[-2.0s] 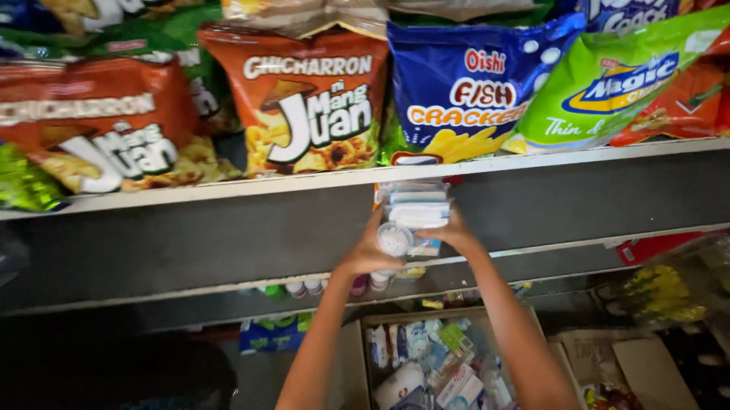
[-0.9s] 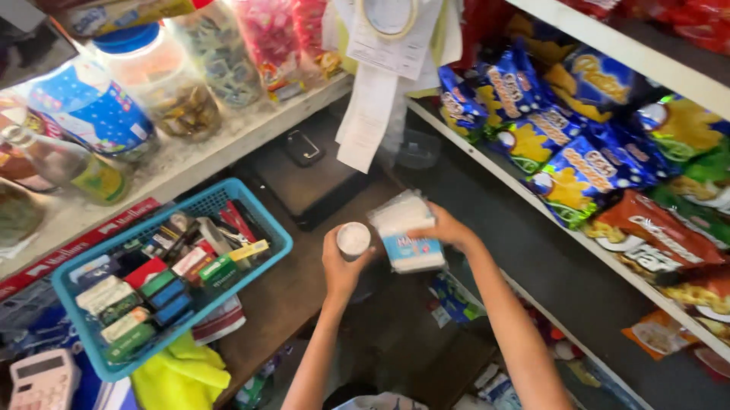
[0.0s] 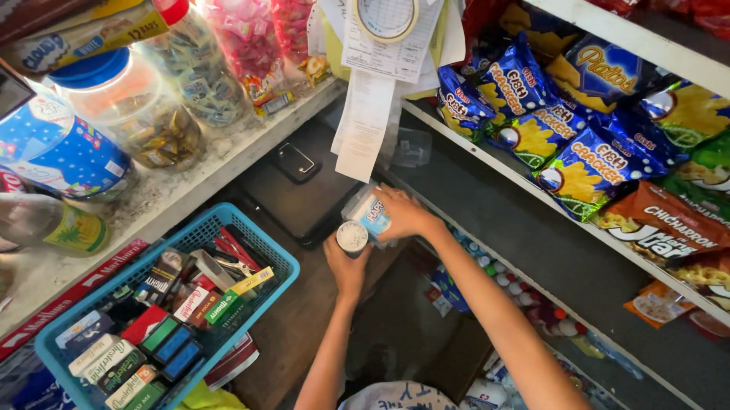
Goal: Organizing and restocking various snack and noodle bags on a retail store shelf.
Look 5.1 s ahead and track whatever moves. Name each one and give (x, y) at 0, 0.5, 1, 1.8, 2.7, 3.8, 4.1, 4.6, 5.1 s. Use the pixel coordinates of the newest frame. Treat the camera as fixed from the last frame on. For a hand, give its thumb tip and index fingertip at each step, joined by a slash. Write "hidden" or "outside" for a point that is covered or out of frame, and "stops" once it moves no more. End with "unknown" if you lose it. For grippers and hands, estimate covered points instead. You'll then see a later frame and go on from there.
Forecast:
small round white cotton bud container: (351, 237) (331, 248) stops
orange Wow Pasta carbonara pack: (660, 304) (660, 304) (660, 304) (627, 320) (611, 321) (521, 392) (431, 372) (301, 278) (275, 252)
orange Wow Pasta carbonara pack: hidden hidden hidden hidden hidden (497, 321) (401, 282) (277, 214) (258, 204)
bunch of orange Wow Pasta packs: hidden hidden hidden hidden hidden (497, 315) (391, 279) (256, 209) (235, 202)
red Wow Pasta spaghetti packs: hidden hidden hidden (684, 353) (664, 355) (559, 380) (475, 314) (338, 224) (323, 200)
left hand: (371, 244)/(343, 227) (446, 300)/(435, 287) (576, 358)/(578, 348) (655, 311)/(654, 309) (643, 311)/(645, 303) (524, 391)/(526, 382) (427, 366)/(428, 349) (283, 272)/(293, 263) (265, 236)/(220, 232)
right hand: (379, 242)/(375, 185) (500, 260)/(505, 239) (616, 391)/(625, 382) (714, 361)/outside (672, 346)/(688, 335) (550, 402)/(543, 387) (474, 358)/(472, 334) (325, 274)/(323, 243) (306, 231)/(337, 187)

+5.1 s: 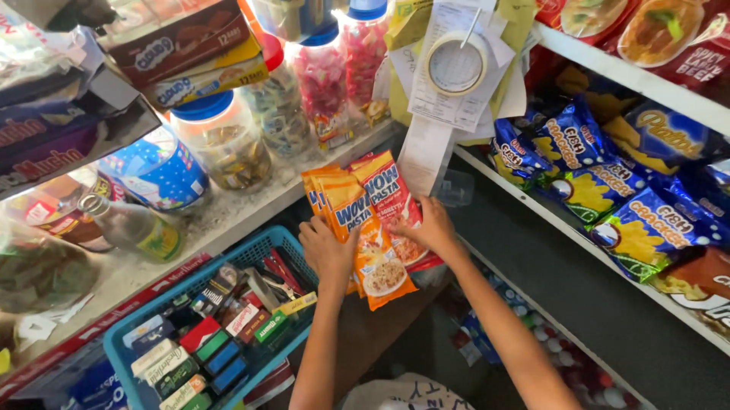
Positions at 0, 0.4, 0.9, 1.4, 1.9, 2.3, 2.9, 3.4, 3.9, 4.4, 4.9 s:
orange Wow Pasta carbonara pack: (367, 241) (364, 225) (423, 230) (530, 306) (625, 405) outside outside outside outside outside outside
bunch of orange Wow Pasta packs: (317, 205) (314, 190) stops
red Wow Pasta spaghetti packs: (395, 211) (393, 208) (391, 199) (389, 190) stops
dark red spicy beef noodle pack: (675, 34) (675, 34) (675, 34) (675, 34) (675, 34) (675, 34) (675, 34) (675, 34) (675, 34) (675, 34) (719, 22)
left hand: (359, 227)/(321, 220) (344, 210)/(336, 211) (417, 215)/(417, 201) (560, 312)/(550, 293) outside/(660, 404) outside (701, 318)/(708, 300) outside outside outside (709, 33)/outside
right hand: (391, 229)/(420, 193) (410, 220)/(427, 195) (443, 269)/(449, 234) (574, 354)/(575, 360) outside outside outside outside outside outside outside

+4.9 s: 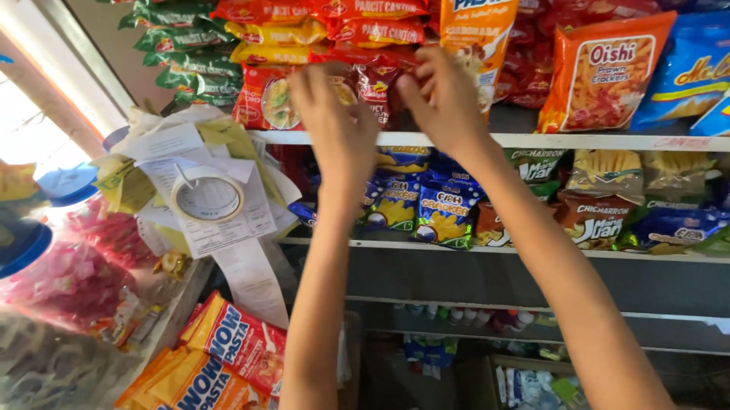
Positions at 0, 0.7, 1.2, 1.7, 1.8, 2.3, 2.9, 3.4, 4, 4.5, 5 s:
orange Oishi prawn crackers bag: (605, 74) (605, 74) (605, 74) (648, 70) (655, 69) (706, 111) outside outside outside outside outside
dark red spicy beef noodle pack: (356, 93) (311, 103) (335, 104) stops
left hand: (355, 106)/(341, 70) (319, 128)/(280, 104) (431, 114)/(420, 75) (607, 140)/(600, 99) (615, 133)/(612, 96) (648, 164)/(637, 129) outside outside outside outside outside
right hand: (401, 83)/(419, 54) (334, 118)/(358, 88) (484, 129)/(494, 96) (672, 123)/(726, 85) (674, 125)/outside (701, 161)/outside outside outside outside outside outside

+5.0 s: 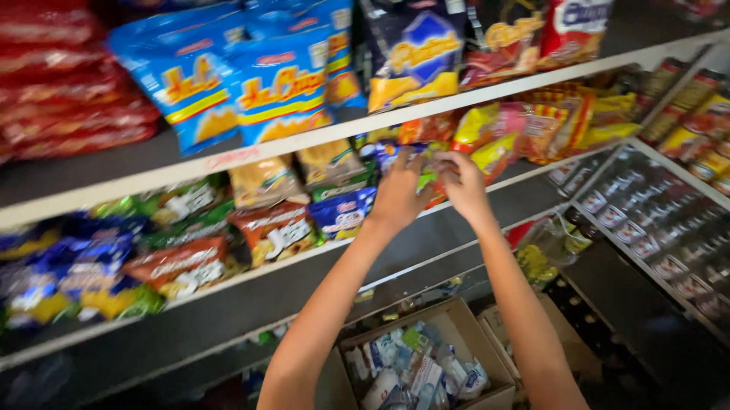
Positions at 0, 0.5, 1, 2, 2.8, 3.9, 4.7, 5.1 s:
orange Wow Pasta carbonara pack: hidden outside outside outside (154, 116) (101, 1) (41, 11) outside
left hand: (429, 189)/(421, 156) (206, 352)/(208, 342) outside outside (39, 249)/(30, 230) (24, 114)/(25, 102) outside outside
right hand: (446, 173)/(438, 157) (249, 300)/(241, 298) outside outside (111, 234)/(120, 221) (59, 102)/(86, 90) outside/(18, 116) outside

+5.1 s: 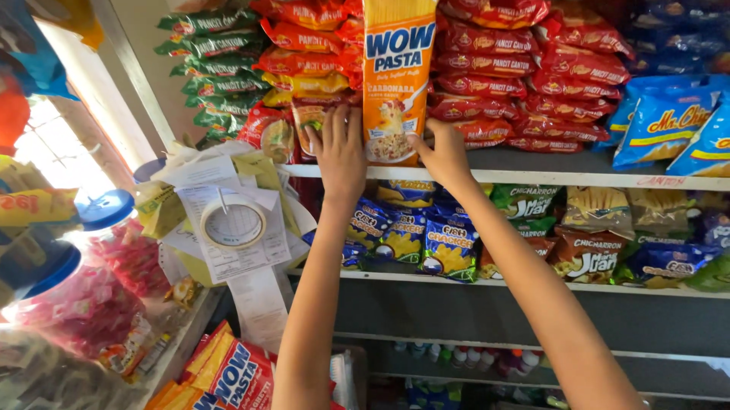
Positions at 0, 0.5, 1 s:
left hand: (361, 137)/(354, 110) (351, 133)/(349, 111) (372, 126)/(354, 103)

